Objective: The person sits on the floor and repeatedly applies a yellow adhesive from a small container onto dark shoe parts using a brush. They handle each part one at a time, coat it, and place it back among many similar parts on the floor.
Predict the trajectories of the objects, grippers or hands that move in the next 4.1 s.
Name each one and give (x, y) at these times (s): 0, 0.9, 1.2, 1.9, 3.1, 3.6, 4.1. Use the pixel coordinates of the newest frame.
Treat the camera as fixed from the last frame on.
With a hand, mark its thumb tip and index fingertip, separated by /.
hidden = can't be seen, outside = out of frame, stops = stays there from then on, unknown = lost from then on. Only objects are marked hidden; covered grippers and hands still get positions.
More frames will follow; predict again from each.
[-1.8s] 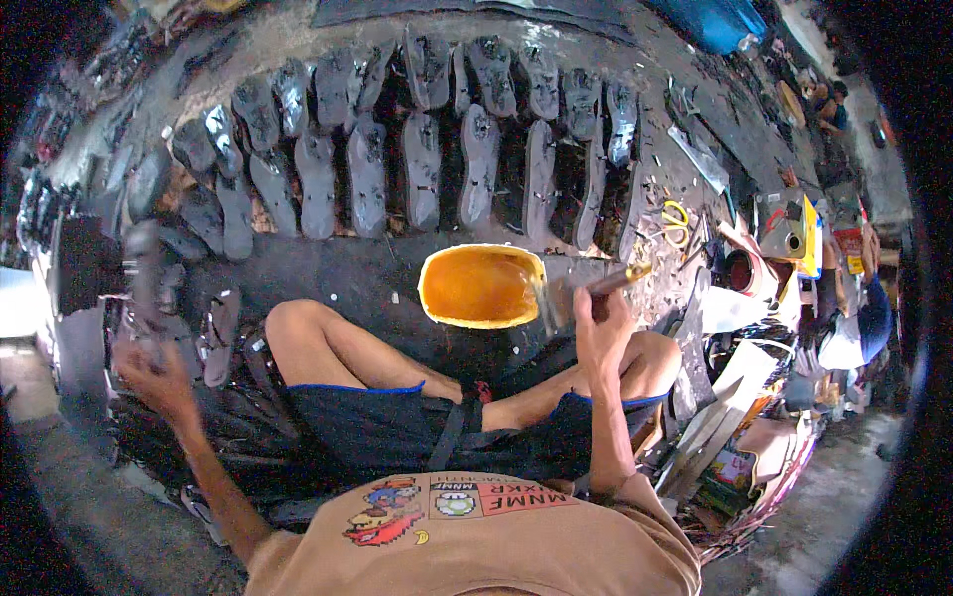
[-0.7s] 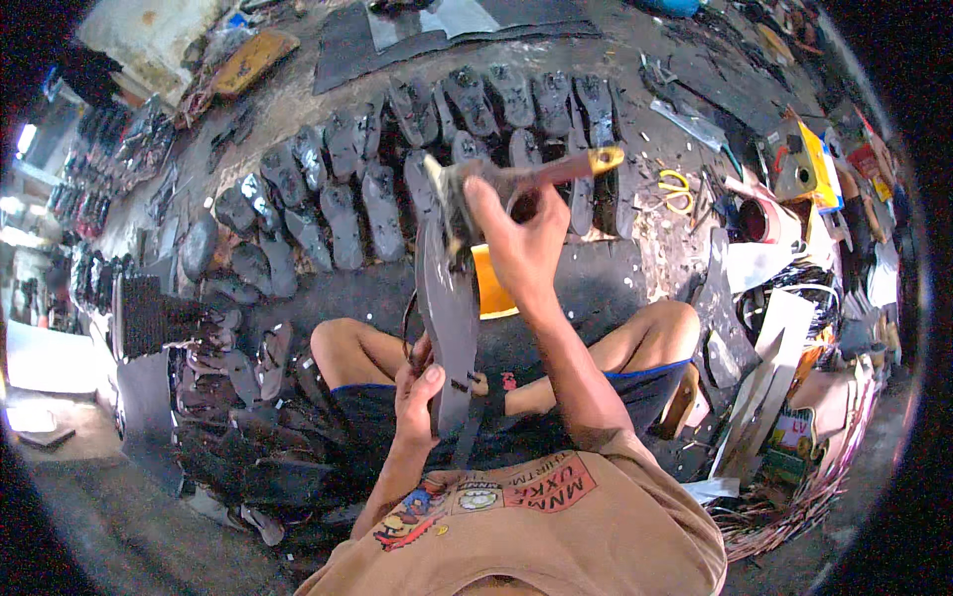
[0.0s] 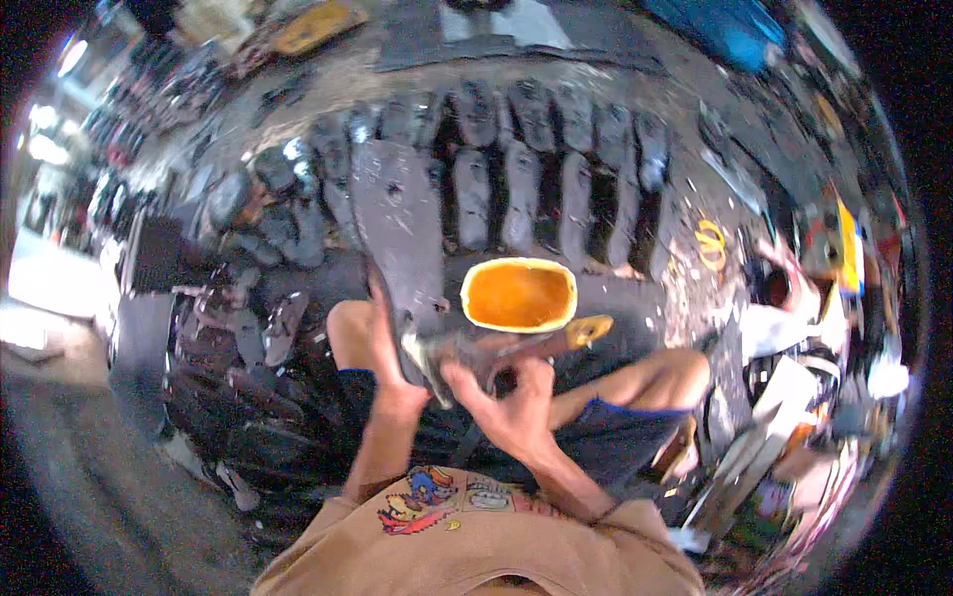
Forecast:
wide glue brush with wooden handle: (499, 352) (573, 280) (592, 290) (627, 279) (570, 309) (581, 351) (646, 321)
dark flip-flop sandal: (399, 253) (386, 187) stops
dark flip-flop sandal: hidden hidden (211, 306) (411, 303) (444, 268) (354, 215) (350, 192)
left hand: (371, 299)/(398, 265) (234, 302)/(202, 327) (206, 304)/(191, 326) (401, 339)/(416, 317) (411, 306)/(455, 278) (319, 237)/(351, 217) (362, 206)/(357, 203)
right hand: (454, 372)/(480, 347) (562, 286)/(576, 279) (583, 287)/(595, 282) (640, 271)/(624, 272) (499, 320)/(528, 301) (559, 348)/(572, 333) (626, 314)/(642, 318)

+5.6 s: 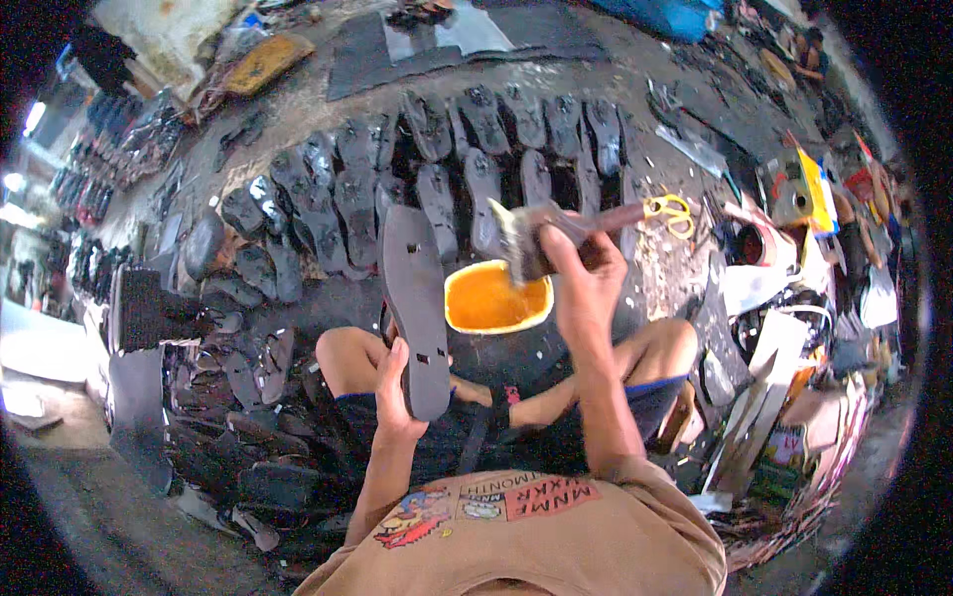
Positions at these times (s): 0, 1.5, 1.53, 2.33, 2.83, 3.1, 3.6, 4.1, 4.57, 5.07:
wide glue brush with wooden handle: (566, 232) (600, 307) (598, 308) (541, 294) (582, 311) (596, 264) (524, 271) (506, 337) (533, 316) (626, 300)
dark flip-flop sandal: (415, 310) (234, 242) (250, 243) (301, 249) stops
dark flip-flop sandal: hidden hidden hidden (205, 330) (350, 358) (377, 323) (442, 322) (411, 286) (416, 282) (406, 193)
left hand: (398, 343)/(427, 328) (227, 264)/(241, 252) (240, 261)/(253, 251) (220, 318)/(209, 333) (358, 423)/(349, 384) (383, 358)/(387, 336) (430, 361)/(456, 337) (393, 329)/(431, 296) (384, 316)/(417, 286) (381, 215)/(394, 209)
right hand: (545, 238)/(550, 226) (577, 301)/(589, 297) (575, 301)/(587, 296) (544, 292)/(553, 284) (592, 294)/(582, 296) (609, 260)/(595, 255) (491, 277)/(507, 261) (462, 331)/(489, 314) (506, 317)/(525, 302) (621, 323)/(641, 305)

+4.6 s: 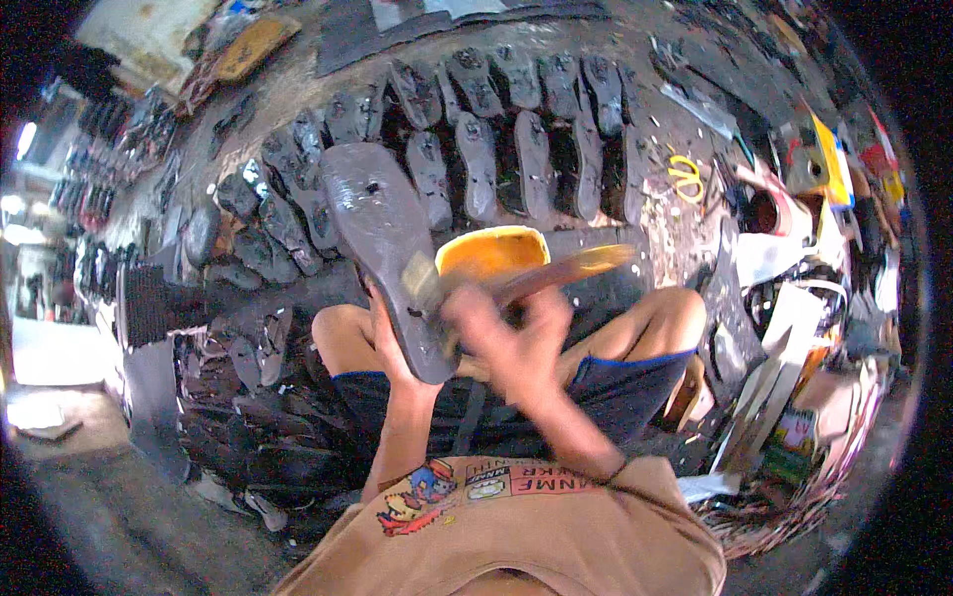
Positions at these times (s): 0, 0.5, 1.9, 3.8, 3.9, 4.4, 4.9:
wide glue brush with wooden handle: (509, 289) (622, 262) (582, 224) (640, 259) (646, 263) (530, 244) (576, 250)
dark flip-flop sandal: (387, 261) (387, 165) (395, 167) stops
dark flip-flop sandal: hidden hidden (295, 284) (434, 156) stops
left hand: (356, 299)/(389, 265) (358, 193)/(372, 184) (288, 343)/(303, 317) (431, 196)/(414, 177) (408, 211)/(390, 196) (216, 433)/(205, 433) (195, 428)/(181, 428)
right hand: (478, 292)/(500, 273) (618, 287)/(639, 267) (587, 225)/(586, 213) (624, 262)/(638, 263) (638, 274)/(656, 264) (524, 251)/(533, 241) (570, 250)/(578, 249)

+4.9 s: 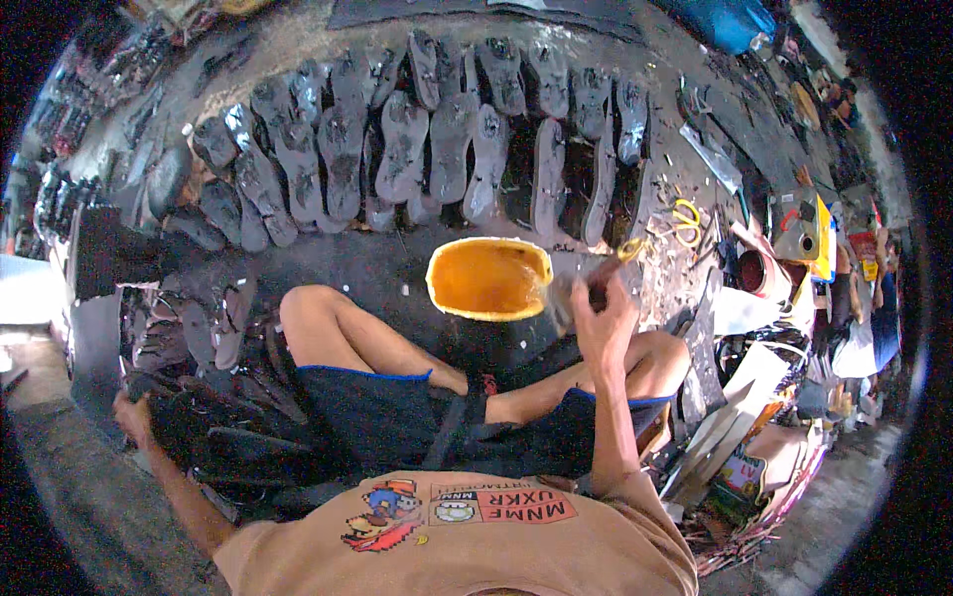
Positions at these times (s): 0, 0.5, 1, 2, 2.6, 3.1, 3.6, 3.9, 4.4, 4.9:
wide glue brush with wooden handle: (590, 283) (637, 281) (607, 289) (514, 320) (542, 323) (601, 258) (547, 260) (584, 275) (617, 276) (545, 203)
dark flip-flop sandal: (149, 399) (331, 358) (344, 328) (386, 258) (223, 207) (244, 121) (258, 108) stops
dark flip-flop sandal: hidden hidden hidden hidden hidden hidden hidden (162, 430) (338, 336) (436, 314)
left hand: (141, 394)/(126, 391) (342, 424)/(321, 380) (352, 386)/(323, 352) (365, 332)/(398, 289) (189, 253)/(211, 220) (224, 146)/(231, 143) (162, 386)/(150, 386) (157, 387)/(144, 387) (330, 384)/(322, 355) (381, 366)/(414, 330)
right hand: (585, 283)/(591, 282) (649, 278)/(647, 273) (622, 288)/(619, 273) (485, 306)/(514, 282) (515, 330)/(531, 309) (583, 251)/(593, 246) (543, 267)/(557, 256) (567, 272)/(576, 268) (627, 276)/(614, 274) (513, 217)/(530, 210)

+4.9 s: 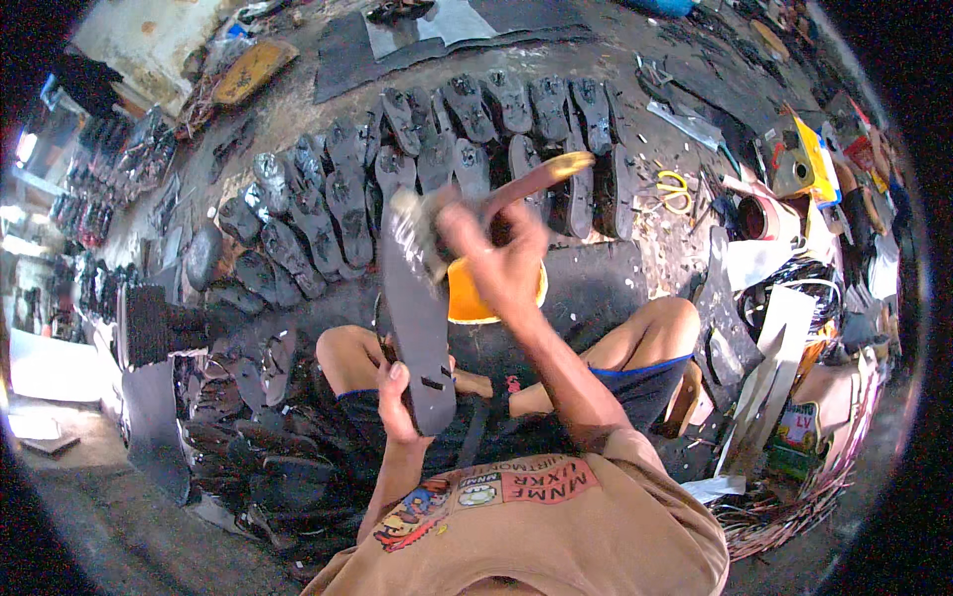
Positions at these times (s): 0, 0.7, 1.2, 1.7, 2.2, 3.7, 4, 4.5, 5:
wide glue brush with wooden handle: (484, 206) (482, 324) (514, 310) (647, 276) (536, 268) (520, 235) (500, 303) (575, 332) (684, 291)
dark flip-flop sandal: (417, 313) (383, 266) (414, 232) (473, 178) (492, 176) stops
dark flip-flop sandal: hidden hidden hidden hidden hidden (439, 322) (409, 272) (421, 221) (535, 183)
left hand: (391, 371)/(418, 340) (360, 326)/(398, 286) (373, 275)/(398, 246) (467, 194)/(469, 187) (230, 445)/(214, 468) (409, 370)/(440, 339) (373, 331)/(401, 291) (382, 249)/(406, 227) (523, 190)/(535, 190)
right hand: (458, 223)/(477, 215) (430, 322)/(458, 300) (499, 304)/(508, 293) (642, 271)/(653, 269) (530, 272)/(541, 264) (487, 228)/(503, 231) (450, 324)/(478, 300) (561, 333)/(578, 315) (676, 298)/(685, 292)

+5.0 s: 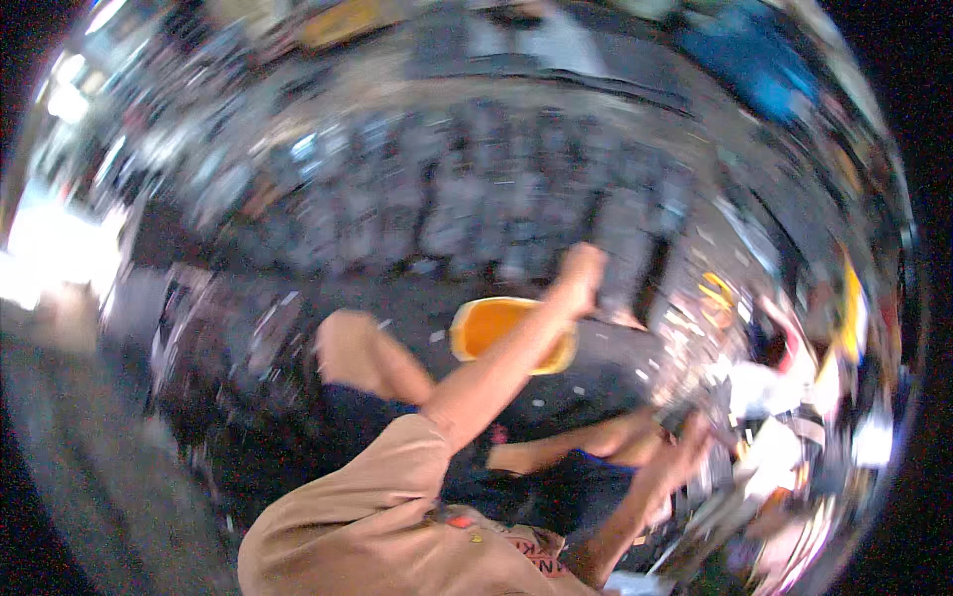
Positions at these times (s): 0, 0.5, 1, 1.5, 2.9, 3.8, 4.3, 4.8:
wide glue brush with wooden handle: (703, 420) (611, 329) (642, 361) (632, 327) (654, 383) (695, 421) (577, 350) (585, 395)
dark flip-flop sandal: hidden (207, 328) (188, 275) (420, 332) (496, 289) (674, 274) stops
dark flip-flop sandal: hidden hidden hidden hidden hidden hidden (182, 374) (369, 356)
left hand: (606, 252)/(615, 256) (201, 325)/(170, 341) (202, 307)/(185, 302) (389, 364)/(419, 350) (444, 310)/(488, 293) (268, 283)/(256, 269) (196, 346)/(188, 342) (345, 403)/(347, 371)
right hand: (694, 424)/(703, 420) (603, 342)/(620, 338) (634, 363)/(643, 361) (635, 329)/(635, 313) (587, 362)/(606, 355) (691, 402)/(702, 410) (587, 353)/(598, 347) (598, 389)/(608, 383)

